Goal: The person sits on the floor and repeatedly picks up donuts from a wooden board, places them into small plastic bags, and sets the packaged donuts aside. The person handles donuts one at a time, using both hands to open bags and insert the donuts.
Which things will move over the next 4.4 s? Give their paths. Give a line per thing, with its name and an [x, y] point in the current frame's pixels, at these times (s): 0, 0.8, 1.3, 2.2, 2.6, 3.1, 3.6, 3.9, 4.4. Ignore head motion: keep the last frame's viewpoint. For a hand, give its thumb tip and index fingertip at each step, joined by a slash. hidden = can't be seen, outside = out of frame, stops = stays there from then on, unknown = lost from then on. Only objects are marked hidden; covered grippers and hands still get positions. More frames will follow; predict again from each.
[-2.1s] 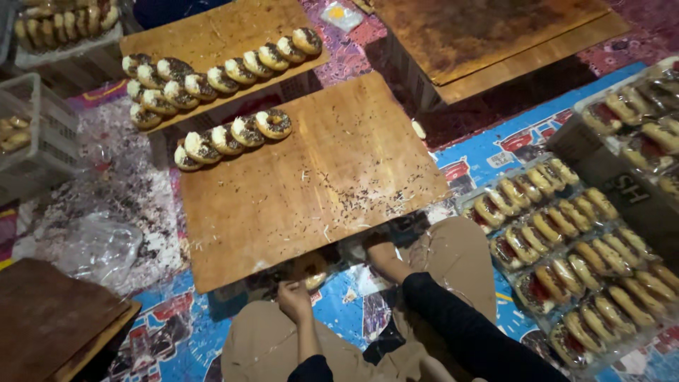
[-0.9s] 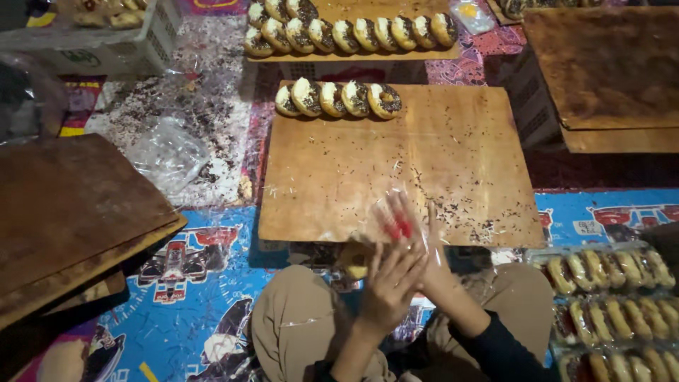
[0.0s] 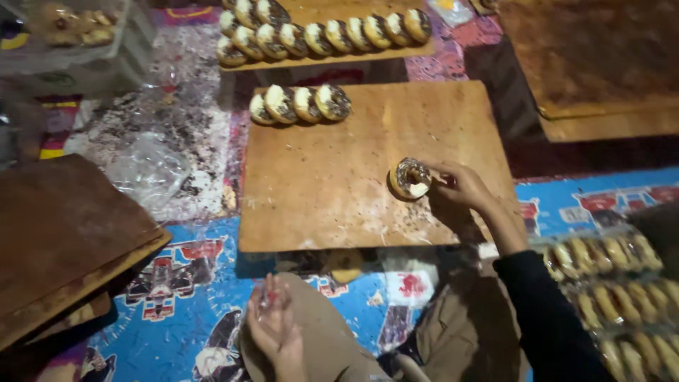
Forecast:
donut with chocolate sprinkles and cheese: [411, 178] [409, 311] [387, 326] outside outside [309, 338] [373, 361] [351, 355] [359, 370]
small clear bag with red logo: [269, 302] [328, 276] [373, 306] outside outside [302, 330] [370, 356] [350, 351] [359, 367]
left hand: [251, 304]/[262, 287] [291, 277]/[312, 256] [359, 311]/[342, 258] [421, 350]/[431, 338] [404, 362]/[399, 360] [309, 355]/[296, 325] [343, 340]/[354, 338] [317, 335]/[324, 333] [313, 335]/[314, 332]
right hand: [437, 190]/[423, 164] [404, 326]/[457, 255] [396, 341]/[440, 274] [441, 361]/[440, 346] [420, 369]/[423, 359] [403, 341]/[403, 286] [363, 373]/[362, 314] [391, 306]/[377, 316] [399, 326]/[368, 306]

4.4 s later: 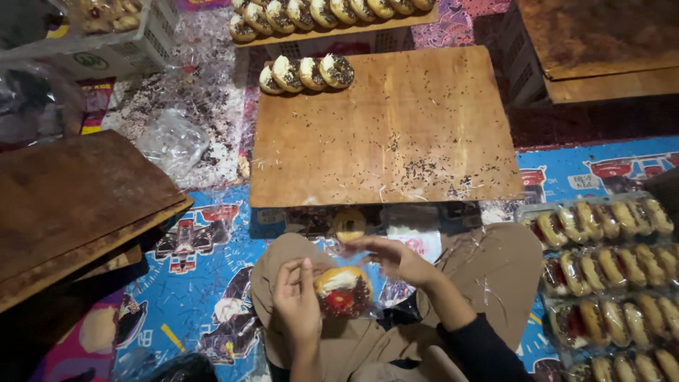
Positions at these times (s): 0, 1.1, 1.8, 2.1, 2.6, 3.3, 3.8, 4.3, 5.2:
donut with chocolate sprinkles and cheese: [343, 292] [307, 290] [307, 267] [346, 225] stops
donut with chocolate sprinkles and cheese: [336, 71] [336, 71] [336, 71] [336, 71] [336, 71] [336, 71] [331, 61] [391, 130] [393, 210]
small clear bag with red logo: [344, 291] [306, 287] [308, 270] [347, 228] stops
small clear bag with red logo: hidden hidden hidden hidden [395, 240] [458, 221] [277, 243] [270, 263] [326, 225]
left hand: [304, 263]/[306, 262] [273, 266]/[275, 268] [292, 277]/[289, 278] [335, 228]/[328, 232] [392, 257]/[379, 241] [464, 263]/[461, 241] [270, 239]/[270, 233] [262, 258]/[262, 253] [301, 221]/[316, 210]
right hand: [378, 254]/[354, 241] [325, 246]/[321, 247] [372, 256]/[375, 260] [418, 232]/[419, 231] [405, 230]/[408, 227] [439, 242]/[438, 220] [330, 95]/[340, 72] [431, 136]/[416, 117] [388, 231]/[427, 182]

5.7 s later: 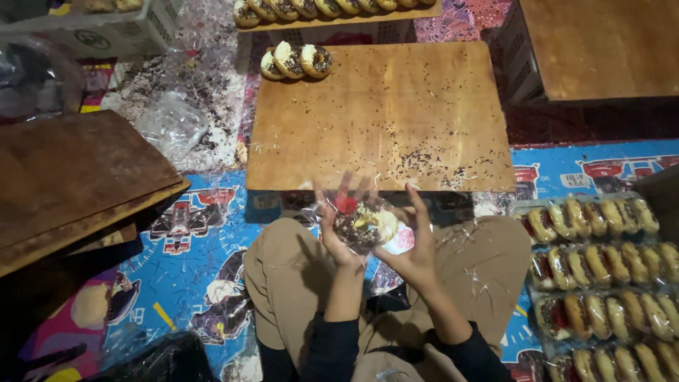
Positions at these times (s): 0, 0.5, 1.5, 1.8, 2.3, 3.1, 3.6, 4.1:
donut with chocolate sprinkles and cheese: [366, 225] [361, 221] [367, 271] [295, 238] [349, 277] [336, 225] [341, 222] [341, 222]
small clear bag with red logo: [351, 213] [350, 217] [365, 269] [293, 238] [349, 276] [336, 228] [341, 224] [341, 224]
small clear bag with red logo: hidden hidden hidden hidden hidden hidden [399, 229] [454, 188]
left hand: [327, 212]/[322, 183] [342, 219]/[356, 199] [344, 251]/[352, 250] [293, 250]/[279, 231] [323, 234]/[334, 234] [315, 231]/[311, 236] [385, 225]/[365, 206] [437, 230]/[438, 205]
right hand: [372, 245]/[412, 187] [374, 246]/[371, 240] [407, 231]/[412, 224] [406, 255]/[398, 212] [359, 247]/[356, 232] [405, 229]/[405, 224] [410, 232]/[408, 228] [417, 209]/[422, 185]

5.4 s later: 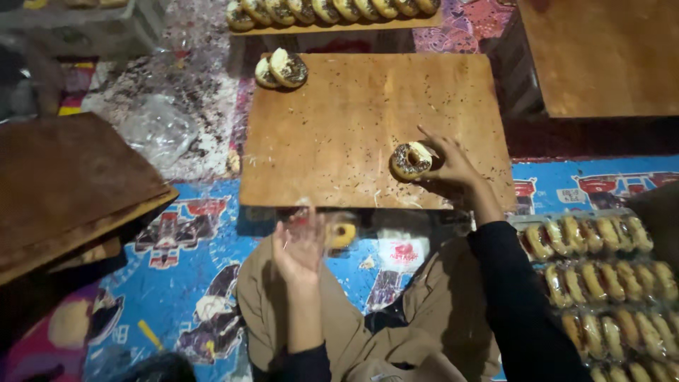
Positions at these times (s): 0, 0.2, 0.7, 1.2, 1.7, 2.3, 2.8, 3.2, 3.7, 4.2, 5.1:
donut with chocolate sprinkles and cheese: [412, 161] [402, 203] [367, 250] [404, 315] [411, 341] [353, 260] [348, 301] [317, 290] [360, 268] [361, 261] [350, 267]
small clear bag with red logo: [301, 227] [313, 223] [353, 236] [397, 296] [406, 324] [348, 258] [346, 296] [318, 293] [359, 270] [359, 263] [350, 268]
left hand: [278, 226]/[290, 221] [285, 221]/[300, 213] [350, 240]/[344, 209] [384, 259]/[379, 242] [394, 294]/[388, 299] [343, 291]/[328, 262] [321, 262]/[327, 264] [298, 296]/[293, 302] [359, 274]/[352, 254] [390, 274]/[384, 264] [317, 203]/[302, 186]
right hand: [419, 182]/[422, 127] [403, 226]/[429, 156] [373, 268]/[409, 213] [401, 272]/[399, 261] [407, 299]/[403, 289] [361, 294]/[372, 244] [367, 259]/[358, 258] [346, 291]/[347, 297] [409, 233]/[410, 225] [404, 233]/[405, 231] [331, 227]/[323, 190]

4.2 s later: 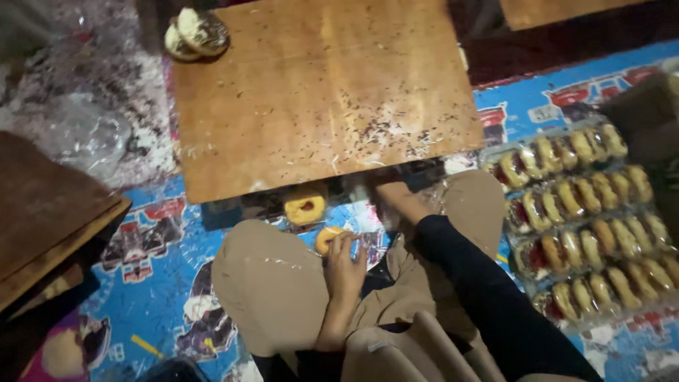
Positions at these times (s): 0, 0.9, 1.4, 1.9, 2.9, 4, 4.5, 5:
donut with chocolate sprinkles and cheese: [203, 33] [203, 33] [226, 54] [360, 117] [322, 228] [367, 283] [329, 289] [313, 239]
small clear bag with red logo: hidden [277, 174] [217, 250] [237, 249] [296, 218] [368, 276] [330, 281] [313, 240]
left hand: [363, 248]/[356, 239] [260, 200]/[241, 184] [187, 248]/[192, 240] [209, 248]/[215, 236] [282, 238]/[269, 200] [336, 259]/[334, 251] [297, 279]/[297, 268] [287, 286]/[262, 262]
right hand: [377, 193]/[379, 191] [282, 222]/[264, 184] [238, 71]/[234, 53] [390, 140]/[401, 71] [329, 264]/[362, 187] [341, 282]/[332, 270] [362, 224]/[365, 212] [306, 271]/[309, 216]

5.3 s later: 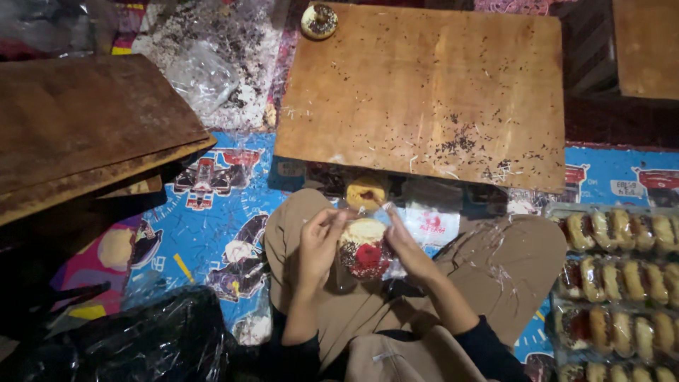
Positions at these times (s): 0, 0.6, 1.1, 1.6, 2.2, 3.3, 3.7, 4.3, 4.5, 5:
donut with chocolate sprinkles and cheese: [365, 248] [331, 250] [378, 237] [378, 241] [378, 241] [378, 241] [378, 241] [378, 241] hidden hidden
donut with chocolate sprinkles and cheese: [318, 21] [318, 21] [318, 21] [318, 21] [318, 21] [436, 118] [396, 213] [391, 229] [420, 260] [404, 270]
small clear bag with red logo: [365, 247] [332, 253] [377, 238] [378, 242] [378, 242] [378, 242] [378, 242] [378, 242] hidden hidden
small clear bag with red logo: hidden hidden hidden [446, 205] [250, 191] [334, 201] [356, 201] [390, 224] [414, 251] [409, 266]
left hand: [341, 217]/[347, 215] [312, 252]/[310, 258] [369, 225]/[364, 217] [454, 222]/[462, 209] [230, 186]/[234, 181] [316, 185]/[325, 178] [331, 195]/[345, 169] [351, 203]/[344, 180] [399, 236]/[397, 219] [380, 244]/[382, 243]
right hand: [384, 229]/[382, 211] [356, 255]/[356, 260] [438, 214]/[442, 212] [445, 228]/[445, 204] [311, 56]/[318, 42] [418, 135]/[458, 95] [393, 234]/[437, 172] [394, 229]/[392, 221] [401, 227]/[402, 209] [414, 240]/[417, 219]

